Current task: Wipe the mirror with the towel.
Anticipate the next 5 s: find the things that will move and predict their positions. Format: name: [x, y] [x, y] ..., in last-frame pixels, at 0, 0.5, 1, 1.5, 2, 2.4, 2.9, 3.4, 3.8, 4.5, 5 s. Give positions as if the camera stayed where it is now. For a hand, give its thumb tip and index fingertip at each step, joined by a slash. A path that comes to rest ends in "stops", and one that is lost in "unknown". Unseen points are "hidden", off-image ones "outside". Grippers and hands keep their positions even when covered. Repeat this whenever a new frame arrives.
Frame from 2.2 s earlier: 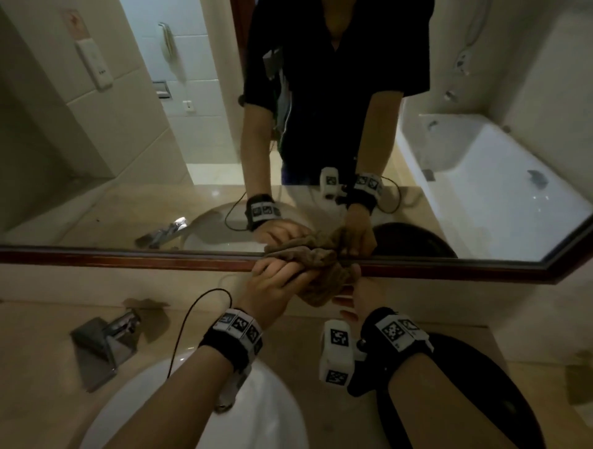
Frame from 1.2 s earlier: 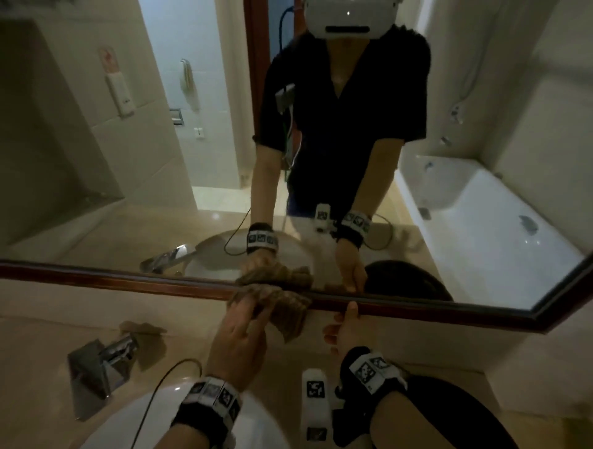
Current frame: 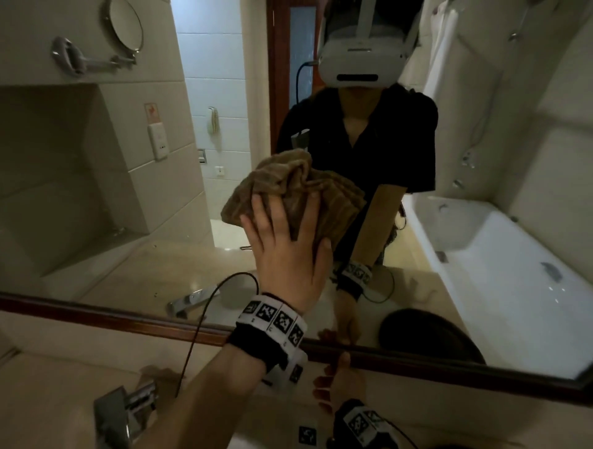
brown towel: [293, 203] [289, 296] [311, 319] [362, 226] [340, 187] [293, 300] [237, 280] [204, 329] [165, 331] [145, 305] [142, 317]
left hand: [322, 235]/[308, 191] [306, 322]/[299, 292] [312, 355]/[319, 328] [376, 266]/[387, 230] [369, 223]/[370, 171] [310, 339]/[323, 309] [270, 306]/[260, 266] [205, 398]/[215, 339] [200, 371]/[187, 325] [165, 339]/[172, 300] [140, 356]/[160, 323]
right hand: [344, 351]/[322, 375] [346, 354]/[323, 373] [347, 354]/[324, 374] [342, 351]/[324, 377] [341, 351]/[323, 366] [341, 353]/[327, 368] [341, 348]/[316, 370] [245, 340]/[224, 355] [233, 335]/[213, 353] [211, 330]/[184, 349] [201, 330]/[176, 348]

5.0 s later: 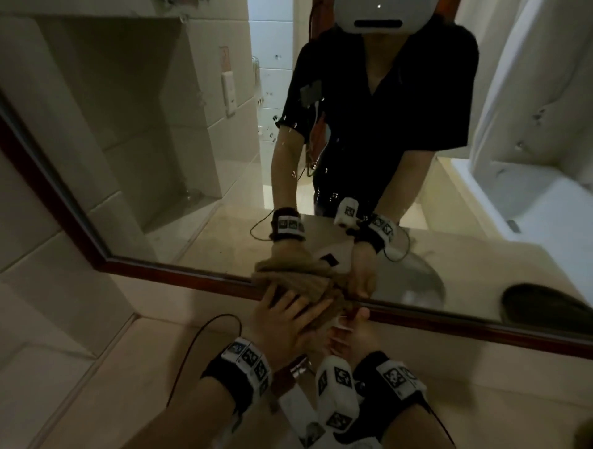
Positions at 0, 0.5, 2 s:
brown towel: [301, 292] [342, 183] [283, 151]
left hand: [311, 332]/[319, 298] [371, 228]/[378, 179] [318, 195]/[318, 141]
right hand: [360, 306]/[334, 324] [361, 309]/[336, 325] [329, 300]/[310, 320]

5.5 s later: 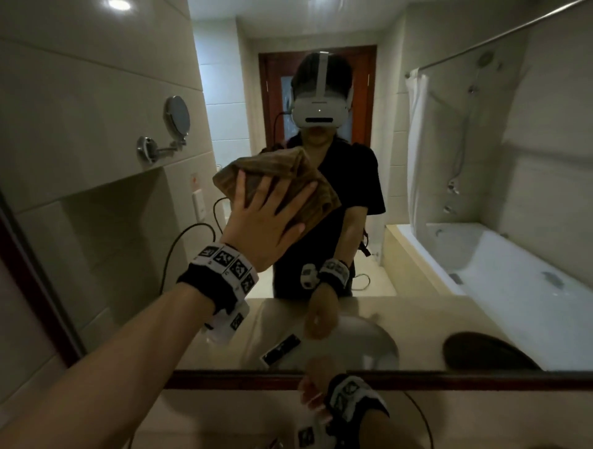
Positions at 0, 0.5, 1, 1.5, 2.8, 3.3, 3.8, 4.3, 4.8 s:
brown towel: [278, 190] [274, 163] [278, 153] outside outside outside outside outside outside
left hand: [301, 225]/[307, 185] [283, 191]/[272, 145] [275, 189]/[268, 144] outside outside outside outside outside [12, 11]/outside
right hand: [304, 364]/[298, 381] [268, 208]/[278, 162] [281, 191]/[297, 153] outside outside outside outside outside outside

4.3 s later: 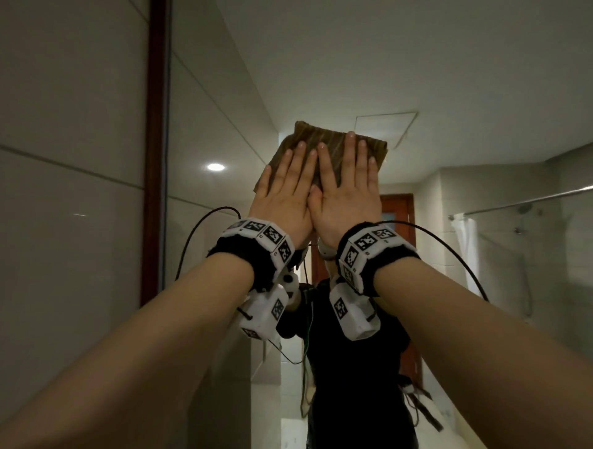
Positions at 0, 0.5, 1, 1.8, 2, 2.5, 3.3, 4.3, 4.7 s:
brown towel: [322, 164] [258, 173] [213, 185] [313, 209] [375, 205] [458, 230] [244, 299] [348, 338] [429, 371]
left hand: [314, 191]/[310, 151] [254, 200]/[242, 161] [202, 208]/[191, 175] [315, 237]/[295, 198] [374, 236]/[358, 192] [451, 266]/[436, 223] [237, 338]/[225, 297] [351, 379]/[326, 334] [435, 421]/[409, 373]
right hand: [315, 183]/[326, 141] [248, 190]/[256, 151] [200, 203]/[201, 166] [313, 230]/[311, 188] [374, 228]/[377, 185] [458, 260]/[462, 212] [228, 332]/[237, 286] [349, 375]/[344, 324] [431, 416]/[426, 361]

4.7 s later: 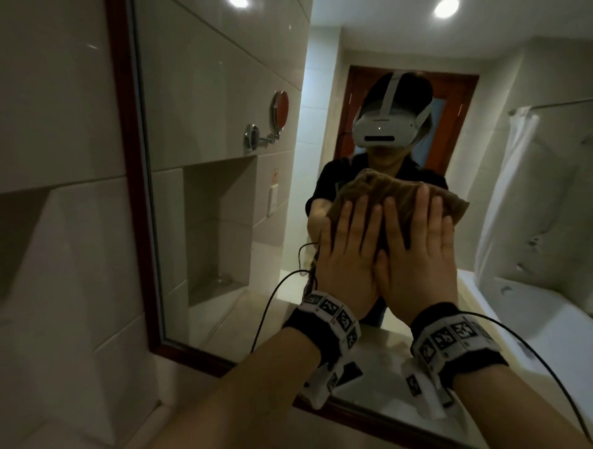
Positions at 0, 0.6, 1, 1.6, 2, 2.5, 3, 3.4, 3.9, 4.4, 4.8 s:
brown towel: [393, 211] [264, 242] [185, 233] [244, 211] [257, 166] [227, 333] [263, 380] [301, 398] [232, 372] [182, 351] [188, 269]
left hand: [382, 251]/[373, 211] [255, 272]/[243, 235] [199, 264]/[180, 236] [246, 246]/[226, 207] [257, 209]/[236, 163] [224, 368]/[215, 329] [254, 431]/[260, 374] [288, 443]/[298, 387] [222, 428]/[224, 360] [177, 382]/[177, 345] [199, 290]/[184, 264]
right hand: [380, 246]/[392, 200] [249, 270]/[256, 230] [169, 260]/[174, 222] [233, 241]/[238, 202] [246, 199]/[254, 155] [208, 379]/[223, 337] [246, 432]/[270, 389] [284, 436]/[315, 401] [204, 425]/[235, 378] [164, 391]/[178, 354] [165, 293]/[180, 265]

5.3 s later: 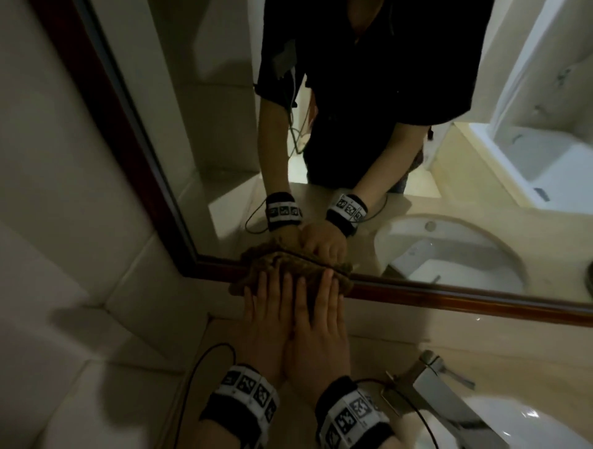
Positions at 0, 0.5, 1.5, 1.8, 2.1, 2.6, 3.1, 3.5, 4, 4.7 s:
brown towel: [292, 275] [361, 240] [360, 275] [374, 249] outside outside outside hidden hidden hidden
left hand: [303, 312]/[287, 271] [365, 286]/[356, 231] [365, 310]/[355, 264] [371, 295]/[369, 236] outside outside unknown
right hand: [295, 322]/[303, 280] [361, 281]/[390, 236] [352, 308]/[373, 266] [357, 279]/[386, 238] outside unknown

